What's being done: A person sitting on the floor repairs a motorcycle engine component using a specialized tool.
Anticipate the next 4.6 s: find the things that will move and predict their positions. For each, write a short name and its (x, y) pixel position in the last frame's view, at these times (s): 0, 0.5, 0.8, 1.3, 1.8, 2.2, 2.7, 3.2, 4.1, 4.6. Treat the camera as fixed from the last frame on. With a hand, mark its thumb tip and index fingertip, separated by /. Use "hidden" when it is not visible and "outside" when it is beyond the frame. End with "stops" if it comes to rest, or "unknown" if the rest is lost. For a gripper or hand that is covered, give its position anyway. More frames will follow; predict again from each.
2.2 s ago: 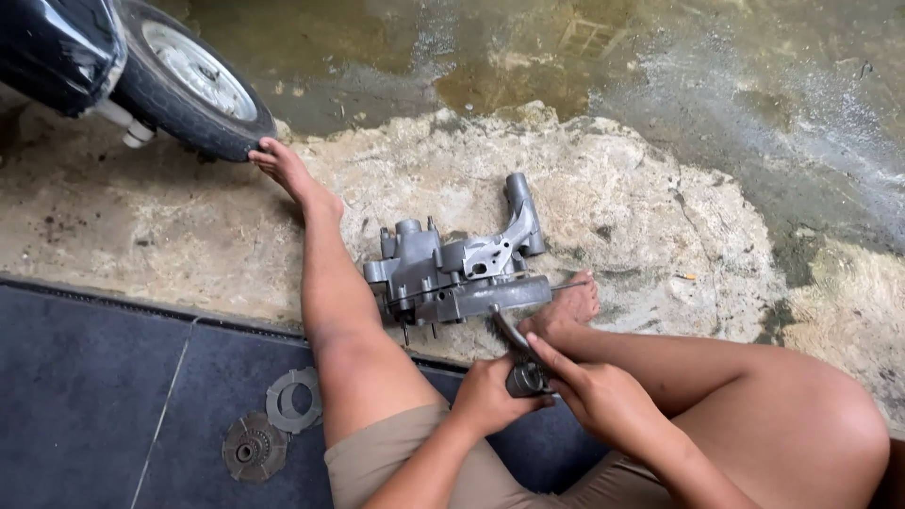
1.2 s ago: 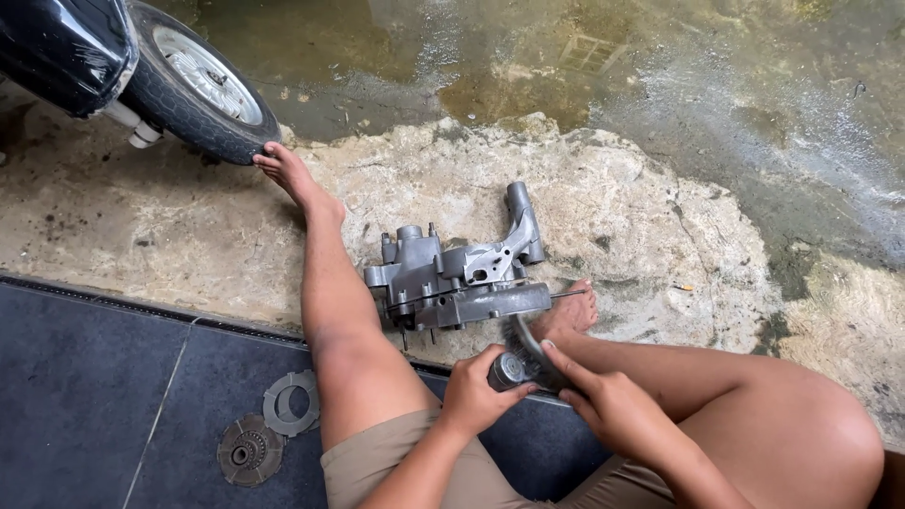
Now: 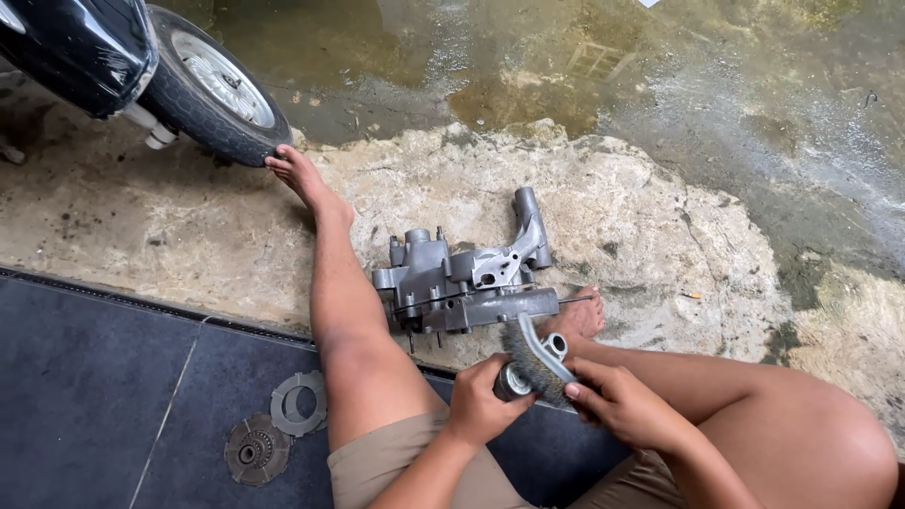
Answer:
curved wire brush: (542, 361) (541, 360) (537, 363) (527, 374) (526, 368) (535, 364) (539, 356) (542, 363) (532, 375) (536, 366)
left hand: (531, 395)/(514, 360) (533, 397)/(516, 367) (528, 395)/(514, 367) (525, 391)/(510, 374) (523, 387)/(510, 366) (525, 389)/(512, 366) (532, 393)/(515, 365) (534, 397)/(516, 368) (527, 398)/(510, 381) (534, 399)/(517, 373)
right hand: (571, 390)/(551, 381) (562, 384)/(570, 399) (562, 391)/(572, 408) (555, 398)/(562, 407) (553, 390)/(565, 403) (560, 387)/(570, 403) (562, 381)/(561, 365) (567, 384)/(571, 405) (556, 397)/(567, 417) (562, 387)/(569, 402)

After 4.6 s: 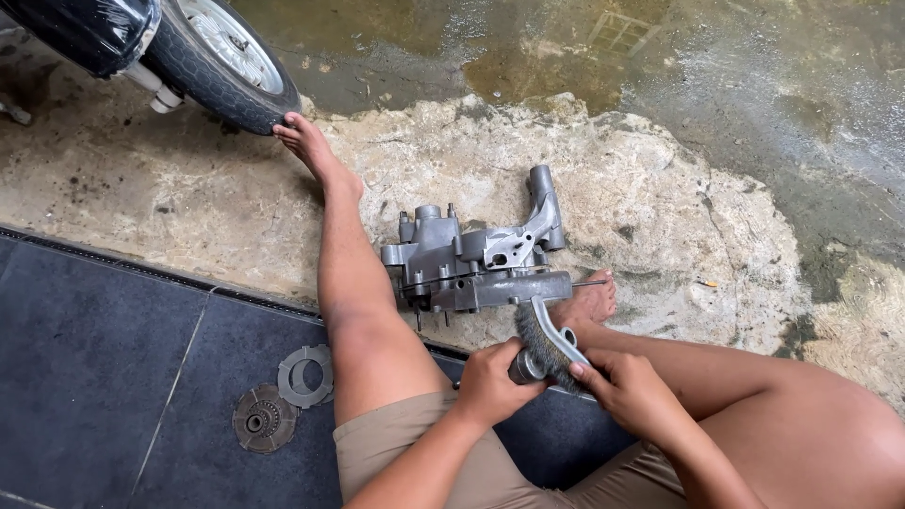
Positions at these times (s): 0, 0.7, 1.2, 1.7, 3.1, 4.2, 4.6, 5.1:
right hand: (577, 370)/(582, 384) (583, 374)/(586, 395) (574, 380)/(582, 403) (578, 374)/(587, 395) (578, 377)/(587, 398) (583, 363)/(585, 369) (576, 376)/(578, 396) (579, 372)/(583, 393)

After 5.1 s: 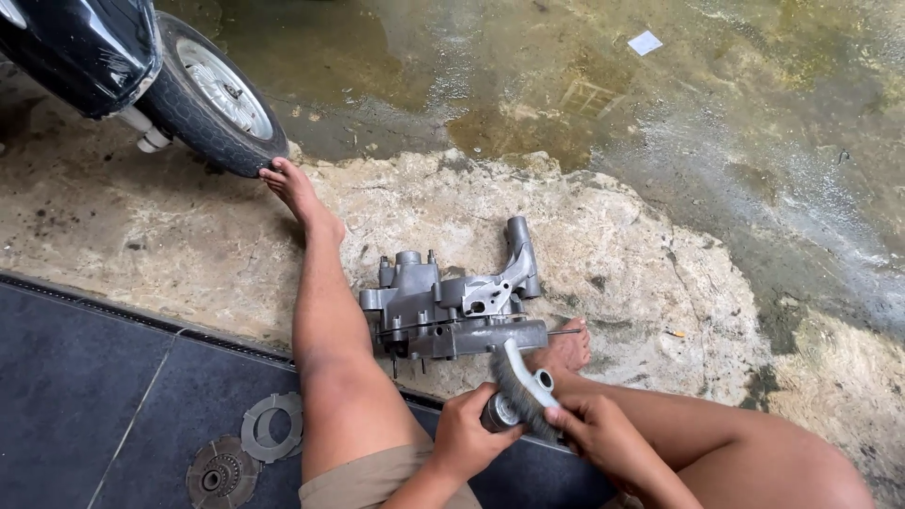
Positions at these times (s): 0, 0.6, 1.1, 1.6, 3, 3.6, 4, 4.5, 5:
right hand: (548, 416)/(552, 438) (551, 417)/(552, 408) (544, 425)/(550, 438) (551, 414)/(560, 399) (547, 405)/(553, 397) (544, 411)/(554, 411) (557, 410)/(555, 377) (546, 413)/(553, 412) (546, 431)/(550, 430)

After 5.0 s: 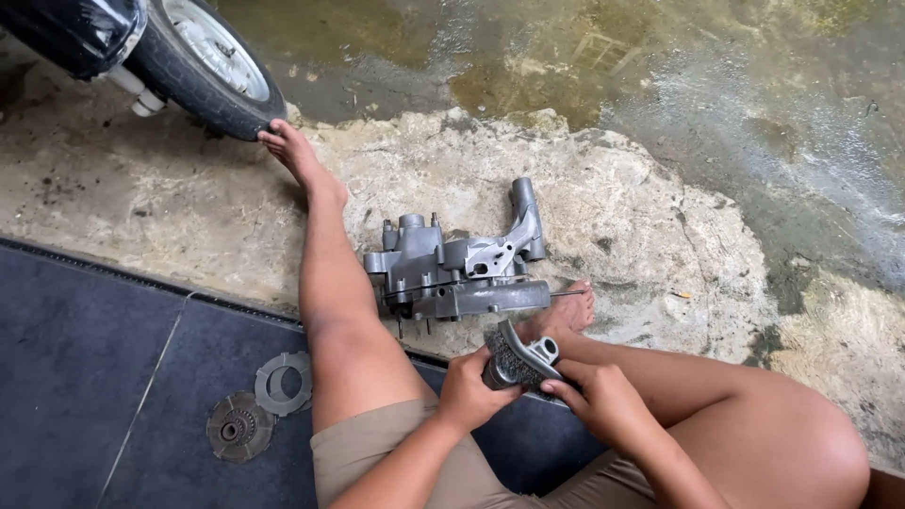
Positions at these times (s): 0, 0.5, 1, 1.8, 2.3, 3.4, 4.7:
curved wire brush: (525, 361) (527, 359) (534, 357) (526, 357) (521, 359) (543, 343) (527, 359)
right hand: (549, 390)/(553, 390) (551, 386)/(562, 393) (554, 389)/(562, 383) (549, 386)/(558, 399) (542, 390)/(554, 392) (564, 370)/(567, 353) (549, 386)/(558, 392)

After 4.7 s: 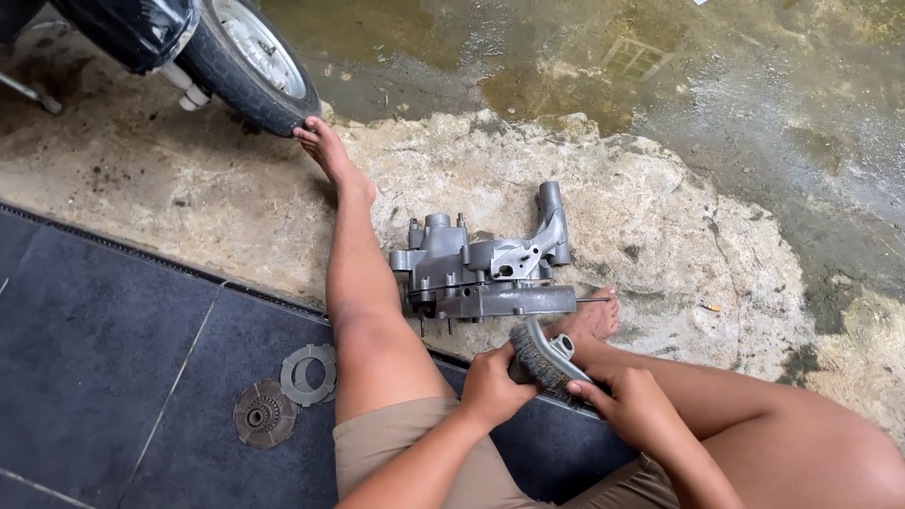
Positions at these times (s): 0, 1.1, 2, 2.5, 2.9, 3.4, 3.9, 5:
curved wire brush: (550, 362) (562, 352) (571, 354) (575, 346) (556, 357) (564, 354) (563, 355) (546, 351)
left hand: (540, 383)/(528, 356) (551, 384)/(533, 350) (551, 377)/(530, 342) (554, 384)/(532, 348) (547, 389)/(533, 356) (553, 387)/(536, 356) (553, 389)/(537, 357) (561, 396)/(542, 375)
right hand: (573, 390)/(582, 396) (581, 380)/(598, 383) (592, 379)/(610, 382) (598, 377)/(615, 369) (577, 390)/(591, 398) (591, 381)/(614, 388) (590, 385)/(598, 376) (572, 386)/(589, 391)

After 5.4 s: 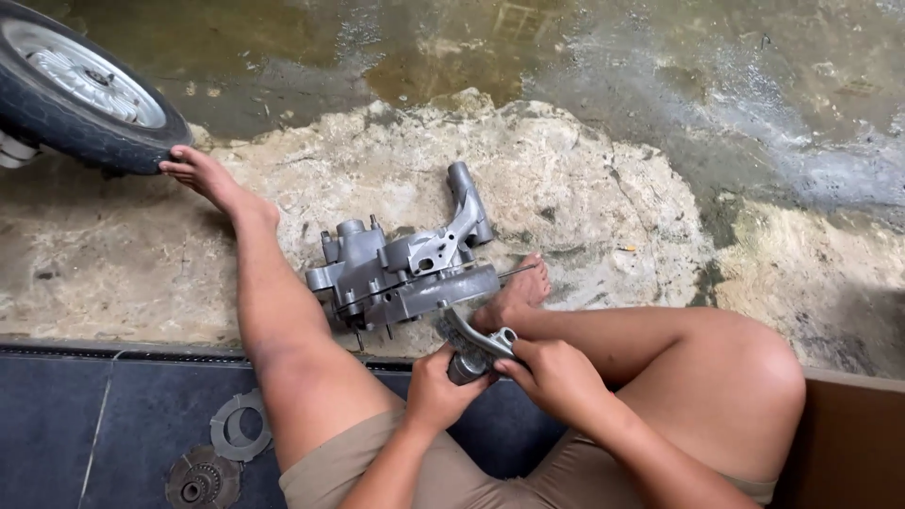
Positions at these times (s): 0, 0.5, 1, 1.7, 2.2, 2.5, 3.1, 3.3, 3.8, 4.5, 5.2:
curved wire brush: (475, 339) (482, 342) (465, 329) (465, 323) (485, 341) (485, 336) (474, 326) (474, 331) stops
left hand: (491, 379)/(472, 349) (488, 378)/(470, 351) (489, 369)/(467, 358) (492, 385)/(472, 368) (485, 379)/(468, 343) (483, 372)/(466, 341) (483, 366)/(465, 339) (488, 373)/(474, 345) (491, 372)/(475, 348) (491, 376)/(476, 351) (485, 372)/(472, 345)
right hand: (503, 368)/(524, 371) (510, 372)/(525, 374) (487, 354)/(510, 363) (484, 349)/(505, 360) (514, 366)/(532, 374) (509, 360)/(523, 365) (502, 354)/(512, 354) (501, 358)/(516, 366) stops

